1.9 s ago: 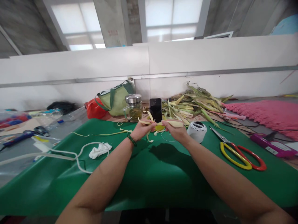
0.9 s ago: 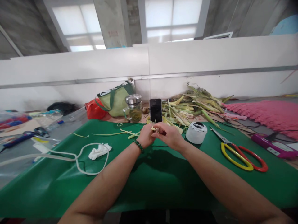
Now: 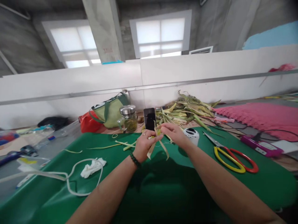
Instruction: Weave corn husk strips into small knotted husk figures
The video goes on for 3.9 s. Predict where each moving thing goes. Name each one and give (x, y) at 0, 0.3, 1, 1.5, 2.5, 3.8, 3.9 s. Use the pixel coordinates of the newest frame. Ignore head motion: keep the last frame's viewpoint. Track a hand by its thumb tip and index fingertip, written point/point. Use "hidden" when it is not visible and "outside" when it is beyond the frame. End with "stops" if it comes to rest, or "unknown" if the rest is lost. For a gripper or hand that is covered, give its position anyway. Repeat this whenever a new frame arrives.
pale knotted corn husk figure: (156, 138) (160, 141) (159, 142) (154, 136) (150, 135) (156, 134) (157, 132)
left hand: (158, 140)/(163, 137) (160, 143)/(166, 140) (160, 143)/(158, 128) (155, 137)/(158, 136) (154, 131)/(156, 134) (144, 127)/(144, 129) (145, 128)/(146, 135)
right hand: (160, 128)/(159, 132) (159, 129)/(161, 134) (161, 129)/(162, 136) (156, 138)/(155, 132) (158, 136)/(160, 135) (156, 130)/(160, 132) (157, 128)/(161, 130)

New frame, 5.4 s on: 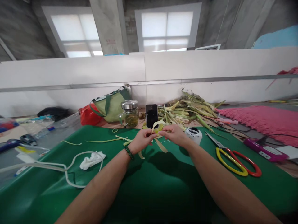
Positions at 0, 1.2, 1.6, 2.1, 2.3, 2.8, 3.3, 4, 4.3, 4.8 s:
pale knotted corn husk figure: (156, 132) (150, 135) (148, 129) (149, 134) (149, 137) (151, 134) (153, 133) (154, 131) (152, 130) (154, 132)
left hand: (160, 135)/(156, 139) (157, 137)/(153, 141) (151, 128)/(148, 132) (152, 133)/(149, 134) (158, 142)/(153, 143) (153, 133)/(153, 135) (157, 135)/(159, 132) (157, 129)/(160, 129) (156, 128)/(156, 128) (158, 131)/(159, 129)
right hand: (158, 132)/(165, 139) (162, 132)/(170, 137) (157, 127)/(161, 137) (153, 140)/(158, 146) (152, 141)/(151, 131) (159, 132)/(152, 134) (153, 134)/(155, 137) (155, 132)/(159, 137) (156, 132)/(160, 135) (154, 136)/(151, 137)

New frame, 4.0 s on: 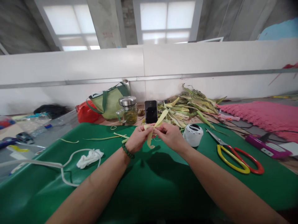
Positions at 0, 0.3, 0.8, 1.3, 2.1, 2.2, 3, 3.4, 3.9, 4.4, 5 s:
left hand: (156, 127)/(159, 126) (155, 125)/(155, 125) (157, 128)/(158, 126) (159, 131)/(158, 136) (156, 126)/(156, 129) (157, 127)/(157, 130) (156, 130)/(156, 129) (153, 130)/(154, 129) (154, 129)/(155, 130) (156, 128)/(156, 130) (152, 122)/(154, 131)
right hand: (154, 130)/(158, 134) (155, 130)/(159, 132) (153, 134)/(150, 135) (156, 127)/(158, 131) (161, 121)/(166, 131) (156, 125)/(160, 131) (154, 131)/(149, 131) (153, 133)/(149, 135) (156, 129)/(159, 132) (154, 133)/(155, 133) (153, 133)/(156, 133)

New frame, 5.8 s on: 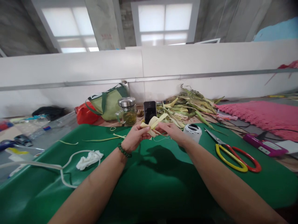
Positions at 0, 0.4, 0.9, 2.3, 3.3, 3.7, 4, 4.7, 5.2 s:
left hand: (154, 128)/(152, 128) (153, 128)/(151, 129) (155, 130)/(154, 133) (159, 133)/(157, 137) (157, 132)/(158, 134) (158, 131)/(156, 135) (157, 131)/(155, 134) (158, 132)/(155, 136) (154, 131)/(154, 133)
right hand: (156, 124)/(156, 133) (155, 134)/(158, 134) (156, 132)/(154, 135) (155, 131)/(153, 126) (165, 119)/(168, 129) (159, 127)/(162, 133) (156, 129)/(158, 132) (156, 131)/(153, 133) (155, 137)/(148, 139)

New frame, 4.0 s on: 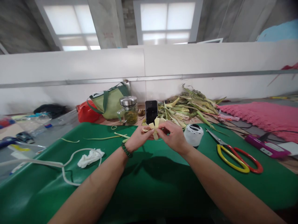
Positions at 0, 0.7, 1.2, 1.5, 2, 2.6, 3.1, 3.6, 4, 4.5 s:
left hand: (159, 131)/(157, 134) (159, 131)/(156, 136) (155, 130)/(155, 132) (156, 133)/(157, 132) (155, 129)/(154, 127) (155, 130)/(155, 129) (154, 129)/(150, 127) (157, 128)/(153, 127) (157, 128)/(153, 126) (160, 133)/(157, 130)
right hand: (158, 128)/(159, 132) (157, 130)/(154, 133) (156, 136)/(149, 139) (159, 132)/(154, 133) (153, 130)/(163, 132) (157, 136)/(156, 134) (153, 135)/(150, 136) (159, 125)/(157, 127) (158, 127)/(156, 130) (157, 131)/(159, 127)

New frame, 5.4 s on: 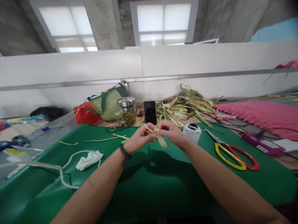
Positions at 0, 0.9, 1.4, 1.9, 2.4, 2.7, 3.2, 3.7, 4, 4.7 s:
pale knotted corn husk figure: (156, 133) (156, 132) (156, 134) (157, 133) (155, 132) (156, 132) (155, 131) (153, 130) (150, 129) (157, 132)
left hand: (160, 134)/(154, 132) (160, 131)/(153, 131) (159, 134)/(154, 133) (160, 134)/(156, 132) (154, 135)/(156, 135) (159, 135)/(158, 132) (157, 133)/(154, 130) (160, 129)/(160, 130) (156, 125)/(153, 128) (162, 132)/(160, 137)
right hand: (155, 131)/(161, 133) (157, 131)/(160, 133) (155, 131)/(156, 134) (157, 127)/(158, 132) (159, 125)/(160, 128) (156, 127)/(160, 131) (159, 123)/(162, 129) (156, 124)/(159, 129) (155, 128)/(157, 132) (156, 128)/(159, 133)

